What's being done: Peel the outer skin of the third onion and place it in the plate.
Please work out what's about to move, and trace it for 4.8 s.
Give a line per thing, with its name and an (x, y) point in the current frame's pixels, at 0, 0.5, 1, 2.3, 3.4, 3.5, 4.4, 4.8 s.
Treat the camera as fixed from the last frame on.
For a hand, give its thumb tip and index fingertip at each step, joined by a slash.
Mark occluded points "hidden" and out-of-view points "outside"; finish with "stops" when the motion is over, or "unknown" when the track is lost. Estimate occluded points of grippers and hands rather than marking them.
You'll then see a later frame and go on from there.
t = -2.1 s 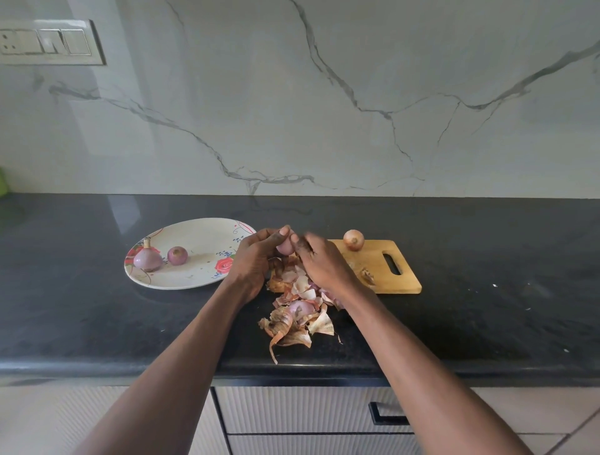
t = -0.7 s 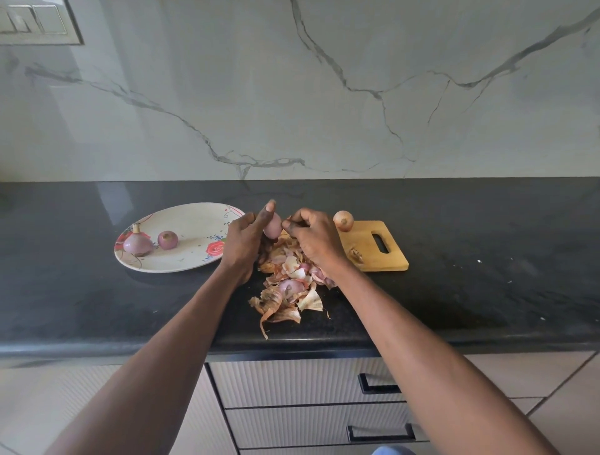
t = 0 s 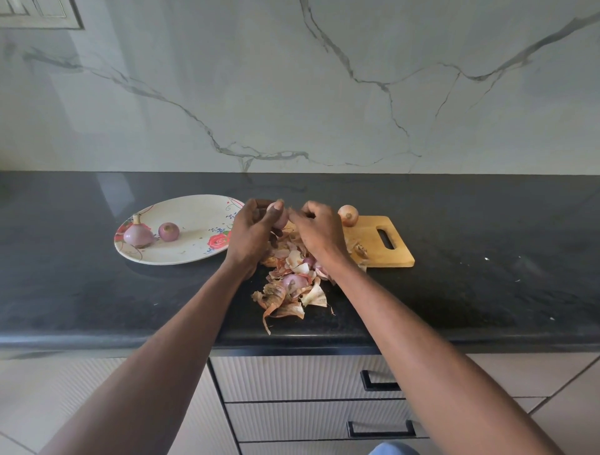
left hand: (280, 203)/(277, 208) (284, 202)/(280, 217) (271, 196)/(274, 216) (275, 207)/(274, 209) (289, 217)/(279, 205) (291, 219)/(282, 205) (271, 206)/(283, 211) (280, 209)/(280, 207)
right hand: (286, 205)/(298, 226) (293, 211)/(291, 228) (284, 222)/(283, 216) (293, 213)/(294, 216) (289, 211)/(291, 217) (295, 213)/(297, 216) (291, 214)/(292, 207) (287, 209)/(291, 216)

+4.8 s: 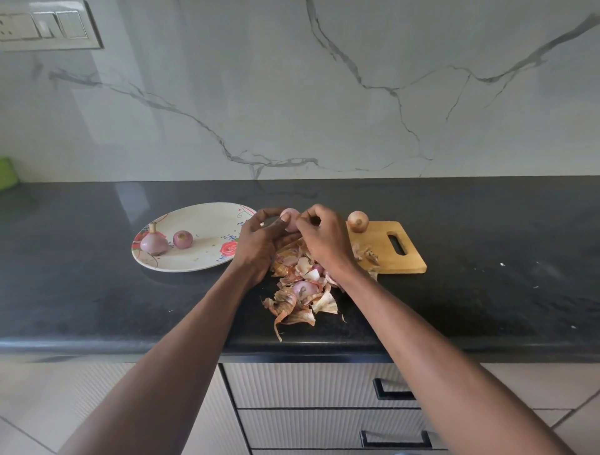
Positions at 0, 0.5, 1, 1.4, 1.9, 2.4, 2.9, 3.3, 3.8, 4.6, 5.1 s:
left hand: (290, 216)/(290, 214) (296, 225)/(285, 214) (293, 217)/(289, 216) (285, 210)/(287, 219) (283, 213)/(283, 216) (277, 211)/(285, 216) (289, 216)/(291, 218) (276, 211)/(286, 216) (285, 213)/(288, 215) (276, 211)/(286, 216) (281, 211)/(289, 219)
right hand: (297, 216)/(301, 223) (300, 223)/(301, 226) (314, 214)/(314, 220) (293, 214)/(306, 233) (306, 213)/(309, 228) (295, 220)/(296, 208) (302, 221)/(300, 222) (309, 215)/(308, 220) (302, 219)/(302, 220) (298, 220)/(297, 214) (291, 228)/(301, 236)

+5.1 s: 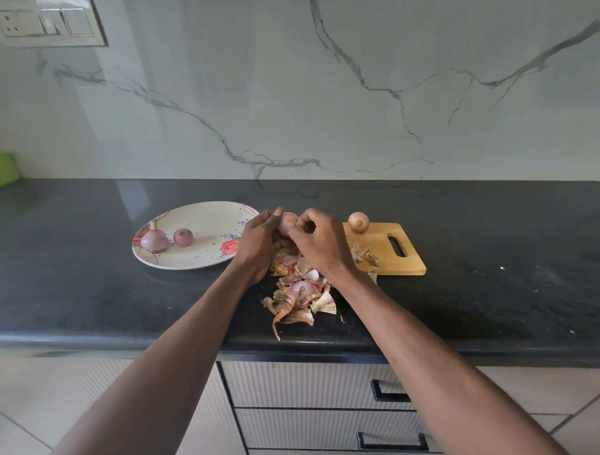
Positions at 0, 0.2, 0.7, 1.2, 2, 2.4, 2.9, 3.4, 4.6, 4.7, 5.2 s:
left hand: (281, 211)/(290, 219) (274, 209)/(286, 218) (278, 209)/(288, 215) (278, 210)/(287, 215) (280, 212)/(283, 211) (287, 216)/(286, 214) (284, 214)/(284, 214) (294, 218)/(289, 215) (304, 238)/(294, 216) stops
right hand: (291, 228)/(301, 236) (306, 218)/(309, 217) (291, 230)/(296, 219) (294, 226)/(298, 216) (302, 216)/(308, 214) (295, 217)/(299, 216) (294, 218)/(298, 217) (307, 224)/(305, 231) (300, 213)/(303, 212) (297, 222)/(300, 217) (316, 214)/(310, 224)

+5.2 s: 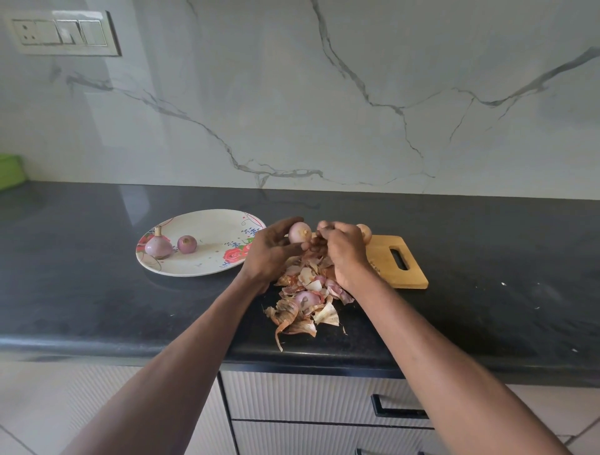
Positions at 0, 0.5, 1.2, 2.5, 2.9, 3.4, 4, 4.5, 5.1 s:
pale pink onion: (300, 234) (292, 230) (295, 236) (290, 226) (290, 225) (301, 234) (287, 225) (268, 226) (184, 217)
left hand: (307, 250)/(300, 224) (294, 231)/(295, 223) (296, 229)/(303, 223) (296, 226)/(291, 214) (284, 226)/(290, 214) (295, 232)/(300, 222) (272, 211)/(285, 229) (213, 223)/(217, 208) (130, 245)/(139, 235)
right hand: (320, 225)/(314, 234) (315, 225)/(314, 225) (307, 230)/(300, 237) (318, 232)/(316, 231) (306, 235)/(304, 238) (310, 229)/(307, 232) (285, 242)/(296, 213) (261, 232)/(278, 222) (178, 221)/(196, 216)

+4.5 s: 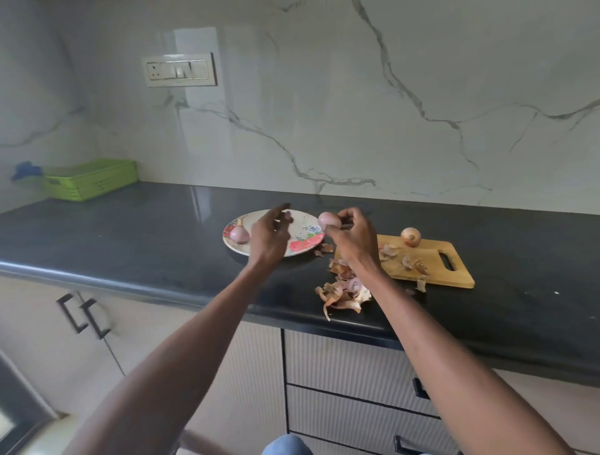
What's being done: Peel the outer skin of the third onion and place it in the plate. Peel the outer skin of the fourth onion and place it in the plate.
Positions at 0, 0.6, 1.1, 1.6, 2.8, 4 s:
pale pink onion: (329, 221) (261, 212) (249, 226) stops
small reddish-brown onion: (411, 236) (411, 236) (411, 236) (411, 236) (391, 222) (368, 220)
left hand: (285, 216)/(287, 206) (220, 231)/(225, 224) (222, 231)/(226, 227) (237, 225)/(235, 213) (355, 206)/(357, 214) (361, 219)/(369, 216)
right hand: (323, 225)/(337, 219) (256, 215)/(269, 212) (255, 222)/(253, 221) (306, 212)/(300, 210) (390, 229)/(393, 214) (372, 218)/(374, 214)

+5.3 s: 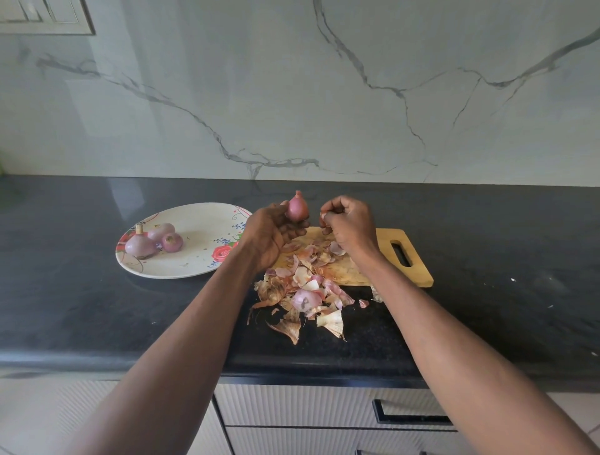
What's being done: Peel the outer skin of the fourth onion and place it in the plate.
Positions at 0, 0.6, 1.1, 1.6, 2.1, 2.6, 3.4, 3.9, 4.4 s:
small reddish-brown onion: (297, 208) (298, 210) (310, 212) (311, 214) (316, 218) (317, 216) (303, 211) (307, 219) (312, 221)
left hand: (287, 208)/(295, 210) (294, 213)/(295, 205) (305, 216)/(309, 209) (304, 217)/(309, 210) (311, 221)/(315, 214) (312, 221)/(317, 214) (298, 211)/(302, 207) (305, 212)/(301, 211) (309, 213)/(304, 214)
right hand: (328, 217)/(322, 213) (315, 217)/(313, 226) (314, 211)/(318, 205) (316, 208)/(316, 201) (326, 206)/(322, 209) (333, 202)/(327, 208) (331, 215)/(325, 206) (315, 211)/(317, 206) (324, 210)/(322, 213)

